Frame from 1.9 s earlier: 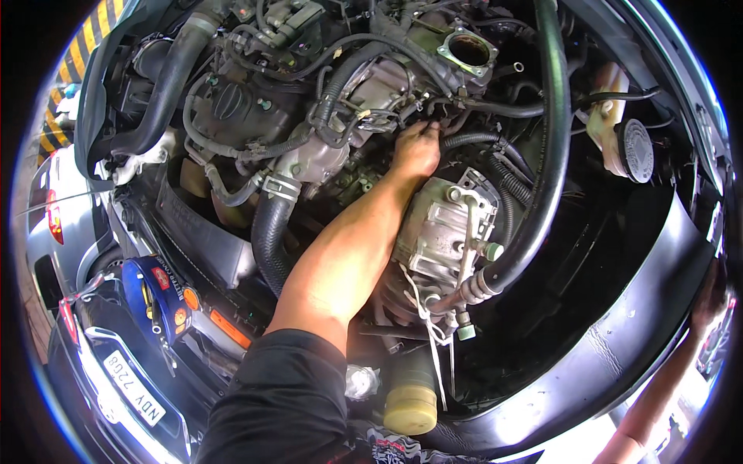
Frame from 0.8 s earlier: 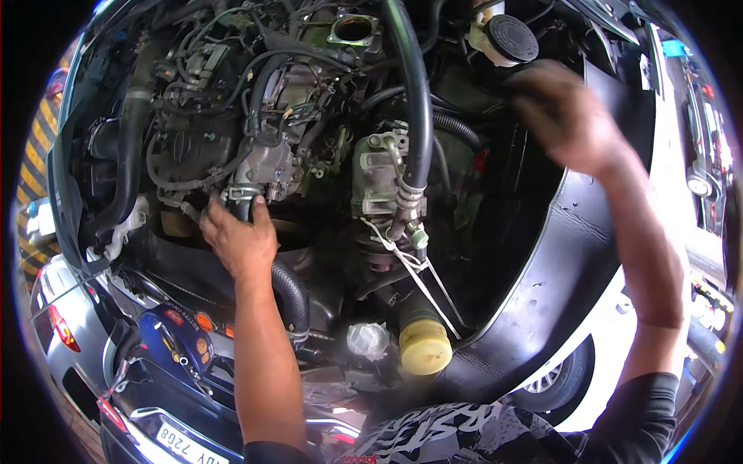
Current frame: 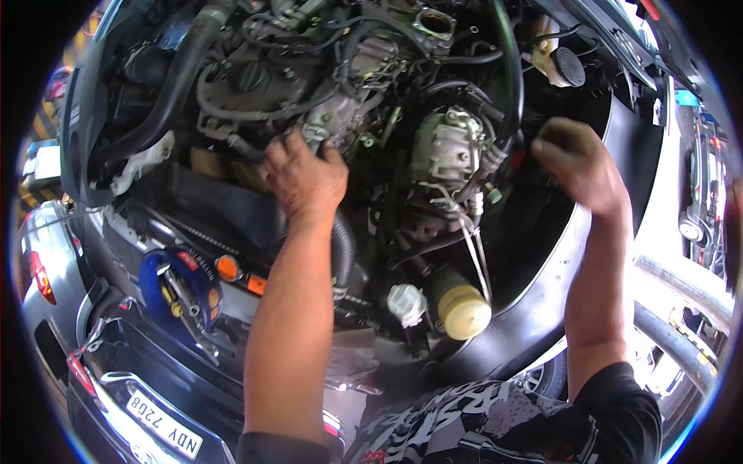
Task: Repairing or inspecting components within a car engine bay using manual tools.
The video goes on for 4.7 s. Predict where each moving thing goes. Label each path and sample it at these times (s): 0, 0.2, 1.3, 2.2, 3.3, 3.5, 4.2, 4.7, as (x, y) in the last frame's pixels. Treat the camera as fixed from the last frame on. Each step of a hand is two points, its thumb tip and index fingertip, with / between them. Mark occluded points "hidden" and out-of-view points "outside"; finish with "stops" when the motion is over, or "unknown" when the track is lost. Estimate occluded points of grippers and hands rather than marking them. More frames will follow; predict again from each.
left hand: (327, 146)/(293, 130) (336, 144)/(300, 128) (267, 259)/(222, 244) (271, 268)/(228, 249) (276, 267)/(231, 249) stops
right hand: (531, 149)/(533, 149) (450, 217)/(447, 198) (397, 88)/(401, 84) (402, 67)/(403, 68) (404, 63)/(404, 70) (402, 64)/(407, 65) (403, 61)/(400, 67) (402, 61)/(399, 65)

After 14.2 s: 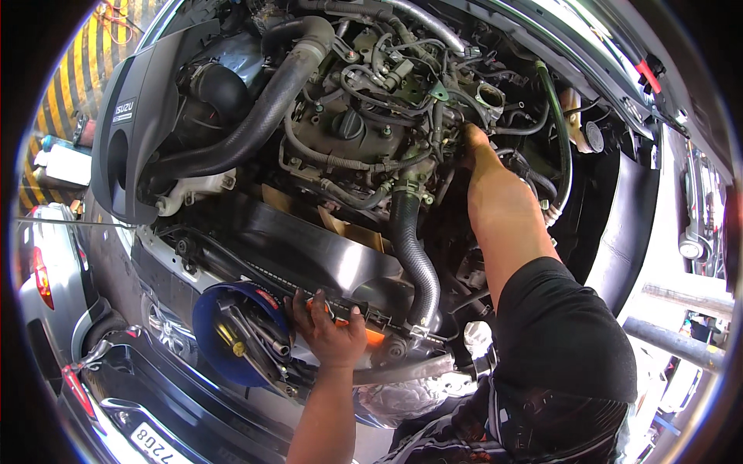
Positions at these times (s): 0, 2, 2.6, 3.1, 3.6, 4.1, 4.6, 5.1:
left hand: (356, 308)/(318, 291) (340, 310)/(307, 290) (341, 312)/(307, 290) (348, 311)/(311, 292) (348, 311)/(313, 292) (349, 310)/(313, 289) (348, 310)/(312, 290) (355, 308)/(319, 290)
right hand: (459, 124)/(451, 128) (469, 136)/(445, 131) (479, 133)/(453, 129) (474, 134)/(456, 133) (473, 131)/(459, 134) (457, 135)/(461, 137) (456, 125)/(451, 126) (459, 125)/(445, 124)

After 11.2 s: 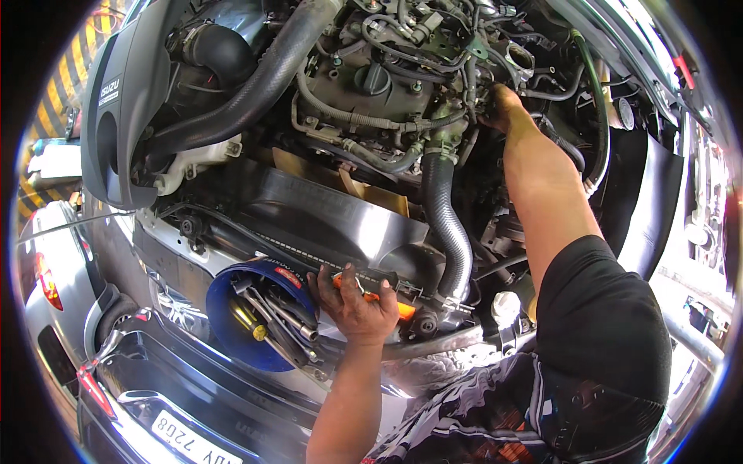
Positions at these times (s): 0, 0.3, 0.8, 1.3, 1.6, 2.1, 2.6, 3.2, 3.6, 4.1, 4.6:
left hand: (386, 281)/(347, 265) (386, 282)/(347, 265) (384, 280)/(348, 265) (384, 281)/(345, 264) (383, 282)/(345, 265) (383, 283)/(347, 265) (383, 282)/(346, 266) (378, 275)/(342, 257) (358, 267)/(326, 251) (337, 270)/(308, 256) (347, 276)/(313, 261)
right hand: (487, 85)/(478, 85) (488, 82)/(481, 83) (486, 86)/(480, 87) (486, 87)/(481, 87) (485, 84)/(480, 84) (486, 84)/(482, 85) (488, 85)/(482, 85) (499, 101)/(496, 97) (651, 197)/(651, 176) (635, 179)/(636, 162) (605, 172)/(601, 156)

